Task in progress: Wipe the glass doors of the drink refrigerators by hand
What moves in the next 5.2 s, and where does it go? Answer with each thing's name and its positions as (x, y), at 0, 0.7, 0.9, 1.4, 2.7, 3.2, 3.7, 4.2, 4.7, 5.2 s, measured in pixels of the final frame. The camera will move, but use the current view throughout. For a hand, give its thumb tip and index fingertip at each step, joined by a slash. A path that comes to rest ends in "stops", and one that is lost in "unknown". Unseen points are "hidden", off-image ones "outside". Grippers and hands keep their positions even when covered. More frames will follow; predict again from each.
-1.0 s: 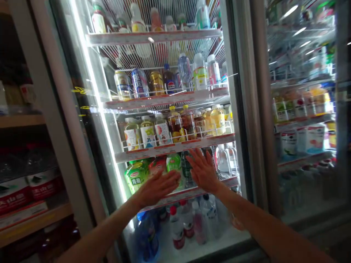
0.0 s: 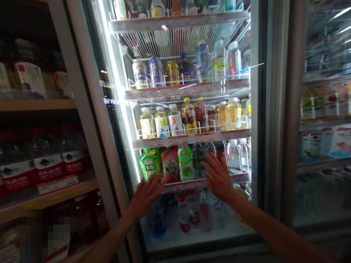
small crumpled white wiping tissue: (161, 180) (198, 160) hidden hidden hidden (179, 146) (164, 154) (125, 149) (163, 139) (130, 116)
left hand: (152, 186)/(162, 180) (193, 175)/(202, 170) (208, 172)/(217, 167) (238, 170)/(247, 167) (202, 140)/(213, 133) (173, 154)/(181, 147) (158, 164)/(167, 157) (139, 163)/(139, 151) (154, 147)/(161, 137) (141, 126)/(140, 112)
right hand: (208, 174)/(201, 161) (225, 171)/(223, 156) (239, 172)/(237, 156) (265, 169)/(265, 154) (242, 162)/(241, 147) (212, 158)/(210, 143) (204, 148)/(201, 135) stops

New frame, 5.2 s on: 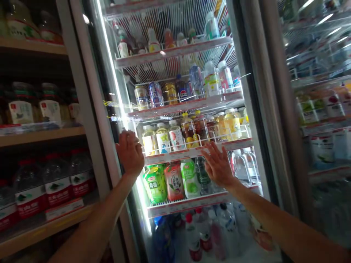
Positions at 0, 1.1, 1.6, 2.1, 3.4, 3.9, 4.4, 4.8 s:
small crumpled white wiping tissue: (133, 137) (201, 112) hidden hidden hidden hidden (186, 108) (190, 100)
left hand: (144, 146)/(142, 133) (151, 153)/(141, 140) (152, 155)/(143, 141) (151, 154)/(143, 141) (149, 152)/(141, 139) (151, 155)/(143, 142) (147, 129)/(138, 119) (149, 129)/(139, 117)
right hand: (207, 162)/(200, 150) (198, 128)/(199, 114) unknown

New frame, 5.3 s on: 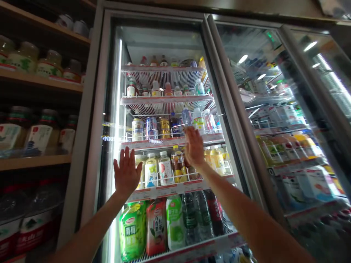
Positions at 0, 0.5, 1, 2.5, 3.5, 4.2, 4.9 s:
small crumpled white wiping tissue: (186, 131) (165, 134) (159, 152) (206, 162) (230, 189) (194, 231) (205, 220)
left hand: (140, 162)/(133, 149) (141, 163)/(134, 150) (141, 163)/(134, 150) (155, 185)/(151, 169) (166, 233)/(162, 211) (166, 259)/(163, 234) outside/(127, 249)
right hand: (191, 144)/(187, 130) (172, 145)/(167, 132) (176, 160)/(166, 148) (208, 177)/(204, 163) (221, 205)/(220, 186) (207, 250)/(198, 231) (201, 245)/(198, 223)

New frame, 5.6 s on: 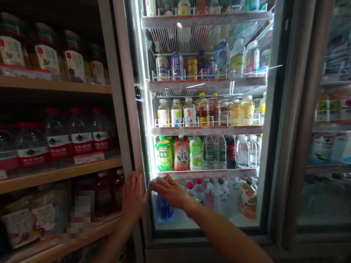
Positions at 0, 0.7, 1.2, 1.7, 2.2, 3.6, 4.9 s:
small crumpled white wiping tissue: (155, 182) (186, 177) (202, 179) (226, 156) (254, 135) (267, 110) (249, 96)
left hand: (145, 186)/(140, 172) (161, 186)/(162, 172) (185, 180)/(189, 164) (200, 173)/(205, 159) (209, 166)/(215, 153) (198, 143)/(194, 130) (193, 128)/(189, 112)
right hand: (160, 187)/(149, 181) (197, 179)/(186, 174) (213, 179)/(201, 174) (234, 166)/(225, 157) (254, 152)/(249, 142) (251, 127)/(258, 112) (243, 113)/(246, 98)

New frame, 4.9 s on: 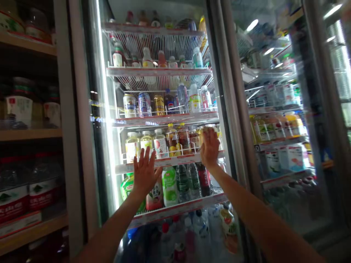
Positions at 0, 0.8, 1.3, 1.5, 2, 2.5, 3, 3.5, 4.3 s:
small crumpled white wiping tissue: (205, 132) hidden hidden hidden hidden hidden (159, 33) (163, 28) (141, 18)
left hand: (160, 165)/(155, 150) (151, 134)/(146, 119) (136, 104)/(129, 85) (129, 81)/(123, 60) (123, 47)/(115, 31) (128, 42)/(118, 20) (154, 34)/(152, 29) (162, 27)/(157, 20) (140, 15)/(138, 12)
right hand: (204, 147)/(202, 134) (195, 120)/(195, 107) (164, 93)/(161, 75) (173, 73)/(171, 56) (182, 43)/(183, 26) (180, 31)/(181, 18) (185, 34)/(186, 19) (191, 42)/(189, 29) (188, 25)/(190, 20)

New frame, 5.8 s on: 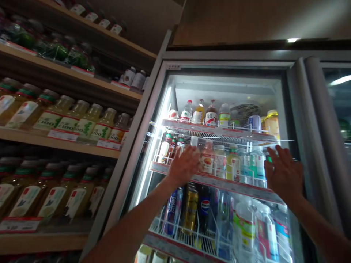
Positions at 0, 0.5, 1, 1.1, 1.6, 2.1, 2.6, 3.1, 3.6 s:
small crumpled white wiping tissue: (197, 159) (170, 156) (179, 162) (179, 159) (201, 173) (207, 191) (195, 191) (173, 175) (154, 172)
left hand: (195, 164)/(197, 154) (175, 165)/(176, 154) (186, 170)/(185, 157) (185, 168)/(180, 153) (195, 175)/(196, 160) (197, 192)/(199, 178) (189, 197)/(193, 184) (177, 181)/(178, 168) (167, 185)/(167, 171)
right hand: (264, 159)/(267, 147) (268, 167)/(270, 155) (246, 181)/(248, 165) (248, 181)/(249, 166) (249, 181)/(250, 166) (250, 182)/(251, 168) (251, 182)/(252, 168) (251, 183)/(252, 169) (252, 184)/(253, 171)

